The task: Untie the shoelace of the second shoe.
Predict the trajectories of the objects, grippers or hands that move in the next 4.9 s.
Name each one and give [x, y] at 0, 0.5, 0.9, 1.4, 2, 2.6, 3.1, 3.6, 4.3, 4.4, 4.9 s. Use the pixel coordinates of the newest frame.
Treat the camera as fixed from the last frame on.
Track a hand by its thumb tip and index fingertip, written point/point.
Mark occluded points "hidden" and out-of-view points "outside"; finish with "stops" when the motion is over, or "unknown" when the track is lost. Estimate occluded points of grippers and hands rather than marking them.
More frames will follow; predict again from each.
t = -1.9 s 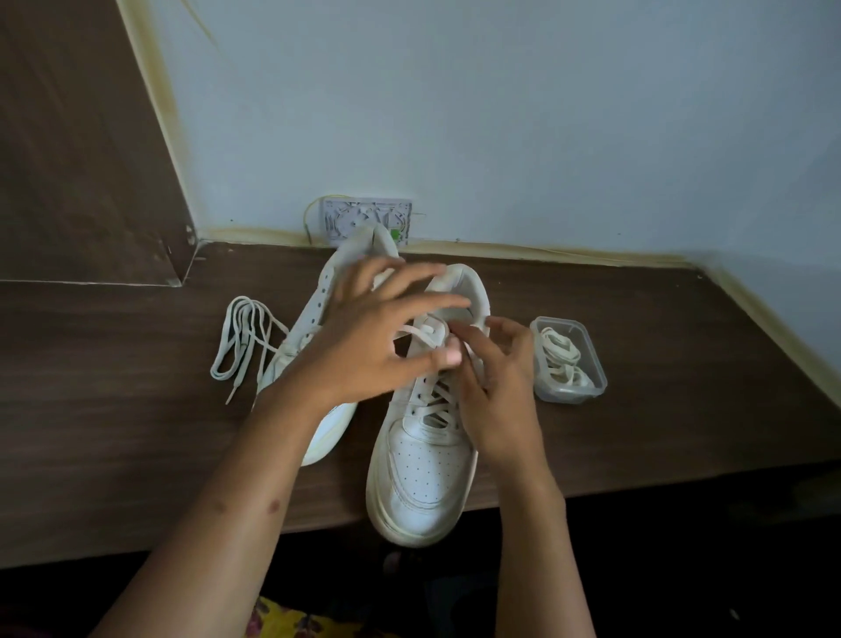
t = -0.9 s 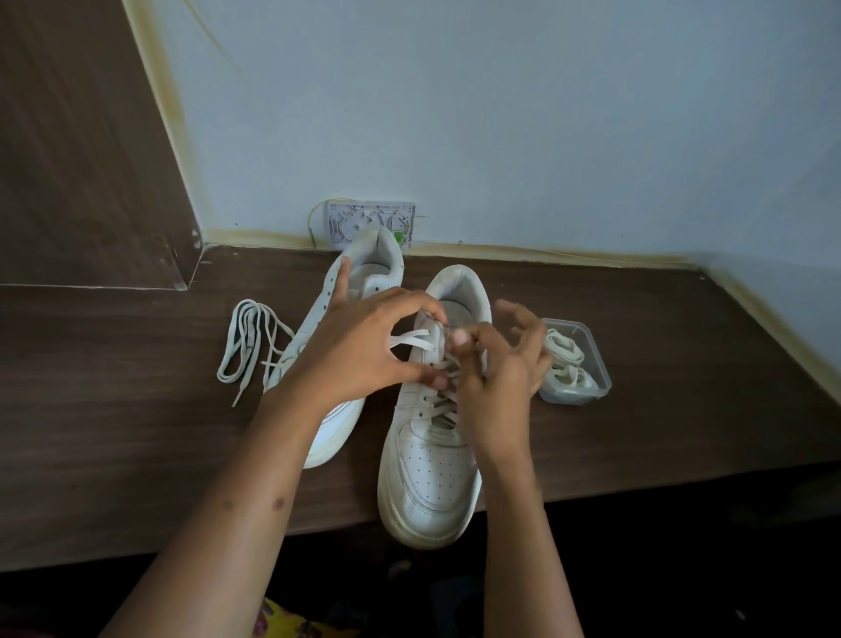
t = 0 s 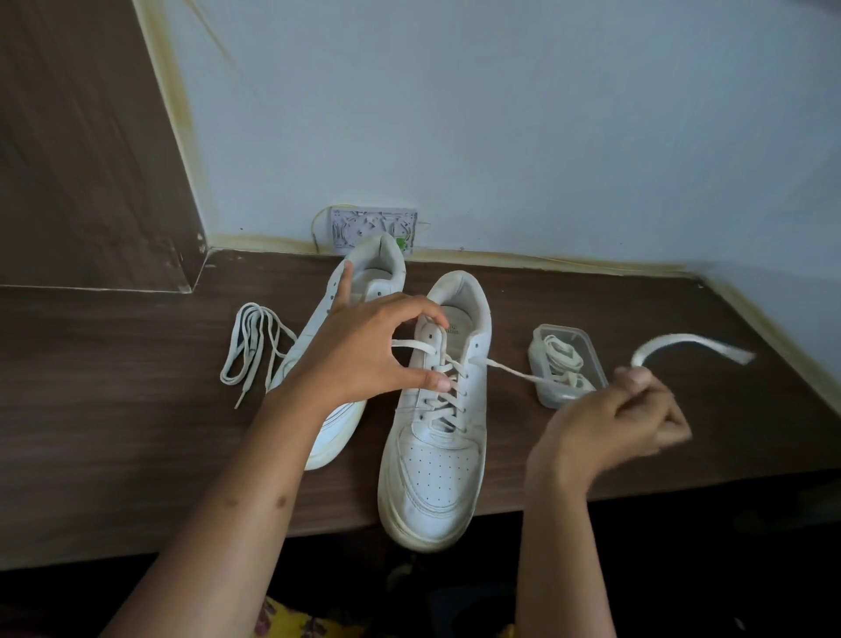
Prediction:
white shoelace: [480, 366] [457, 380] [444, 377] [457, 364] [467, 364] [459, 376] [452, 387] [452, 385] [462, 381] [462, 381] [469, 371]
left hand: [458, 380]/[447, 322] [463, 379]/[448, 321] [456, 384]/[449, 318] [466, 374]/[444, 314] [461, 373]/[447, 313] [463, 373]/[447, 312] [461, 371]/[447, 312] [460, 373]/[448, 311] [461, 366]/[448, 315] [462, 358]/[449, 317] [460, 345]/[460, 352]
right hand: [638, 370]/[611, 368] [553, 353]/[572, 339] [442, 350]/[438, 349] [501, 336]/[505, 315] [577, 342]/[569, 338] unknown

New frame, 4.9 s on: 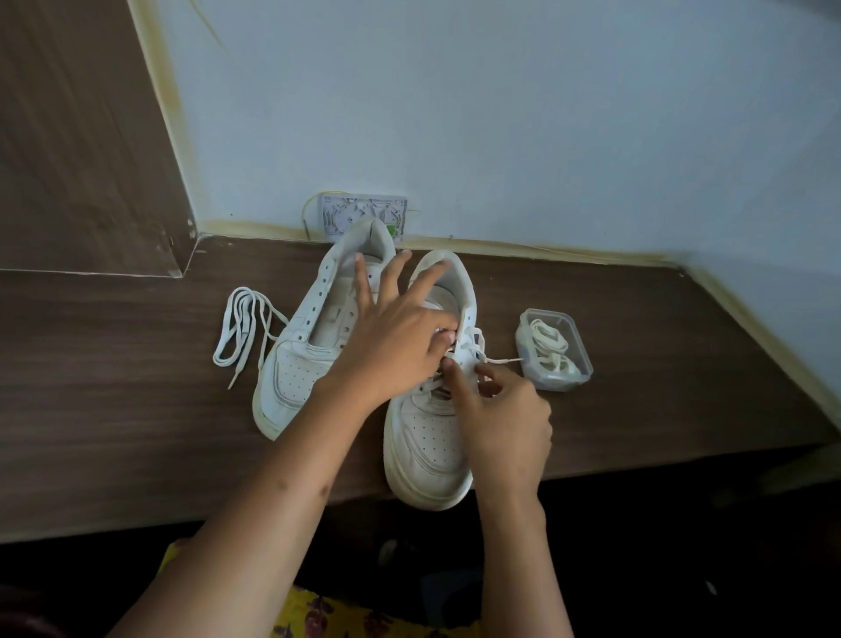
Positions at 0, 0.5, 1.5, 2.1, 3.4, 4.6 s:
white sneaker: [431, 391] [427, 377] [422, 364] [422, 359] [422, 359] [424, 349]
white shoelace: [457, 353] [439, 343] [427, 339] [428, 333] [430, 347] [424, 329]
left hand: [448, 328]/[449, 335] [451, 307]/[430, 299] [358, 278]/[349, 281] [353, 263]/[361, 260] [416, 311]/[420, 274] [400, 298]/[406, 309]
right hand: [452, 352]/[472, 361] [449, 344]/[470, 338] [390, 390]/[464, 341] [393, 385]/[465, 337] [399, 370]/[456, 337] [382, 373]/[440, 348]

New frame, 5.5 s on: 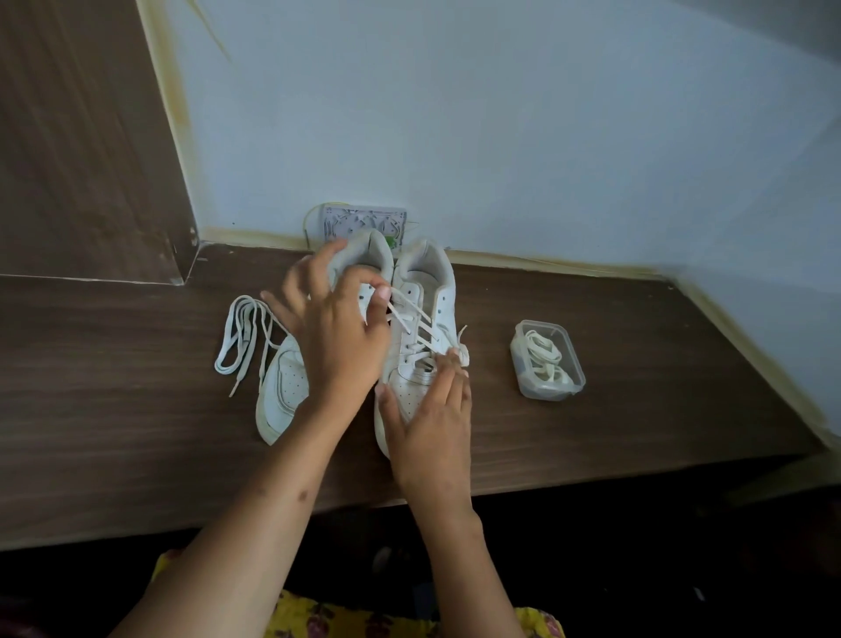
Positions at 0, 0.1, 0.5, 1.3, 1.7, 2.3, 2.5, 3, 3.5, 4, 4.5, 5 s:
white shoelace: [418, 329] [419, 329] [428, 347] [416, 321] [421, 341] [416, 322] [423, 333] [423, 335] [392, 320] [421, 339] [426, 333] [410, 328]
left hand: [382, 287]/[379, 290] [377, 293]/[377, 288] [437, 315]/[424, 293] [352, 264]/[352, 258] [428, 314]/[424, 297] [355, 254]/[346, 246] [414, 292]/[404, 270] [402, 274]/[399, 280] [319, 281]/[309, 232] [433, 367]/[435, 291] [432, 373]/[433, 293] [425, 353]/[430, 287]
right hand: [381, 382]/[440, 347] [381, 382]/[440, 347] [383, 378]/[443, 345] [384, 378]/[440, 347] [383, 379]/[438, 346] [383, 381]/[441, 347] [381, 381]/[439, 347] [382, 380]/[435, 348] [398, 365]/[438, 349] [440, 339]/[430, 309] [471, 321]/[464, 327] [426, 329]/[421, 322]

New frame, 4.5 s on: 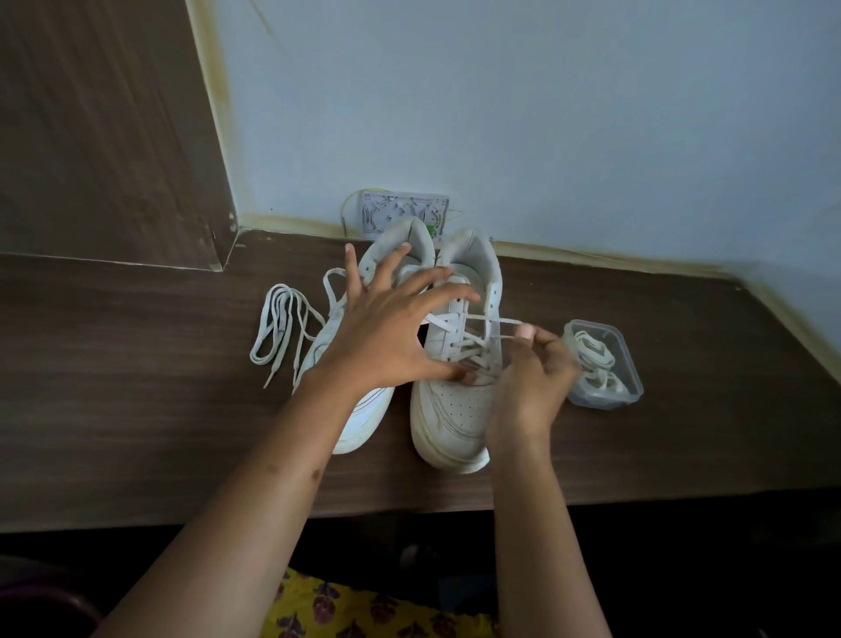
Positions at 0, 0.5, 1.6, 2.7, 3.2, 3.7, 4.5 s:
white shoelace: [469, 332] [452, 325] [487, 322] [479, 348] [461, 343] [445, 329] [454, 331]
left hand: [474, 375]/[478, 288] [467, 353]/[475, 281] [474, 358]/[469, 280] [472, 360]/[469, 278] [467, 365]/[468, 277] [460, 361]/[469, 280] [467, 364]/[468, 278]
right hand: [519, 320]/[511, 326] [469, 327]/[463, 319] [599, 331]/[589, 336] [573, 343]/[603, 317] [473, 334]/[468, 333] [468, 331]/[466, 305] [465, 327]/[461, 316]

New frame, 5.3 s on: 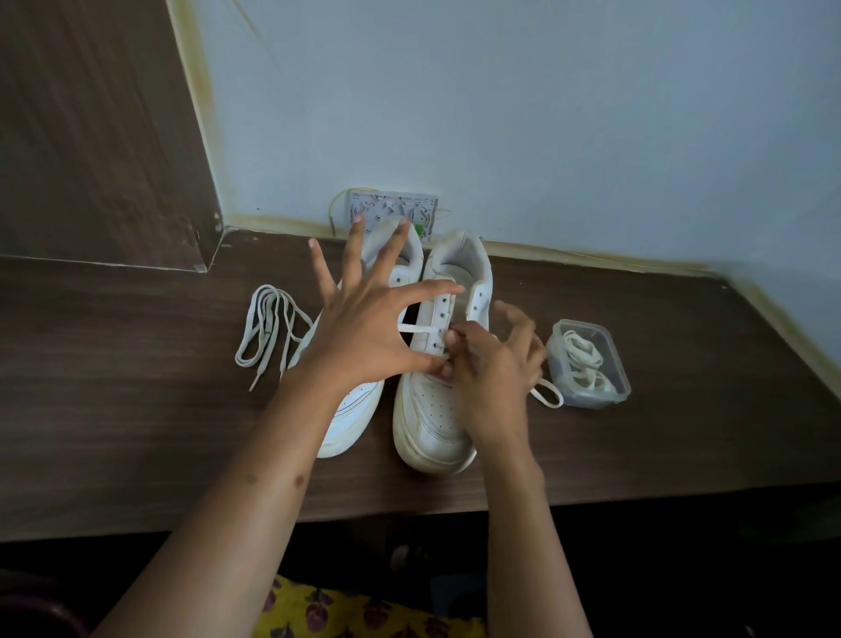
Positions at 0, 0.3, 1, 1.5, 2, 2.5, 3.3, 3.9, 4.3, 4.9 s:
white shoelace: [440, 335] [481, 336] [477, 348] [465, 354] [502, 379] [491, 363] [471, 348] [460, 337] [480, 350] [451, 348]
left hand: [455, 366]/[457, 280] [459, 367]/[459, 277] [455, 368]/[458, 279] [466, 325]/[458, 310] [454, 336]/[460, 349] [459, 320]/[448, 315] [400, 273]/[402, 259] [331, 235]/[341, 236] [461, 330]/[459, 325] [378, 280]/[390, 249]
right hand: [450, 337]/[446, 326] [556, 322]/[545, 322] [517, 332]/[511, 322] [500, 354]/[510, 356] [391, 397]/[487, 365] [399, 396]/[491, 362] stops

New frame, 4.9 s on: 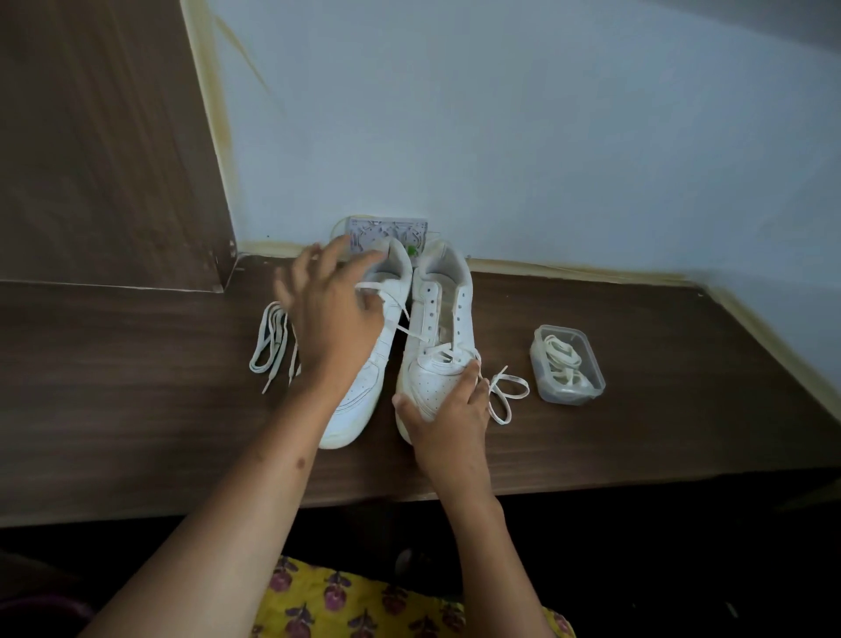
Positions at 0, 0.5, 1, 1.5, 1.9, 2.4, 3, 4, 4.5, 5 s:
white shoelace: [439, 347] [455, 356] [441, 345] [450, 349] [454, 346] [455, 352] [423, 328] [389, 313] [384, 314] [427, 341]
left hand: [374, 291]/[384, 264] [444, 332]/[447, 342] [422, 309]/[417, 313] [434, 345]/[437, 340] [416, 318]/[428, 316] [442, 332]/[442, 333] [351, 263]/[356, 269] [311, 255]/[327, 254] [337, 290]/[340, 266] [439, 365]/[439, 312]
right hand: [395, 393]/[477, 358] [395, 392]/[475, 361] [397, 392]/[478, 359] [394, 393]/[475, 361] [397, 393]/[476, 359] [396, 393]/[475, 359] [396, 392]/[476, 358] [395, 392]/[477, 358] [446, 341]/[458, 323] [484, 336]/[477, 339]

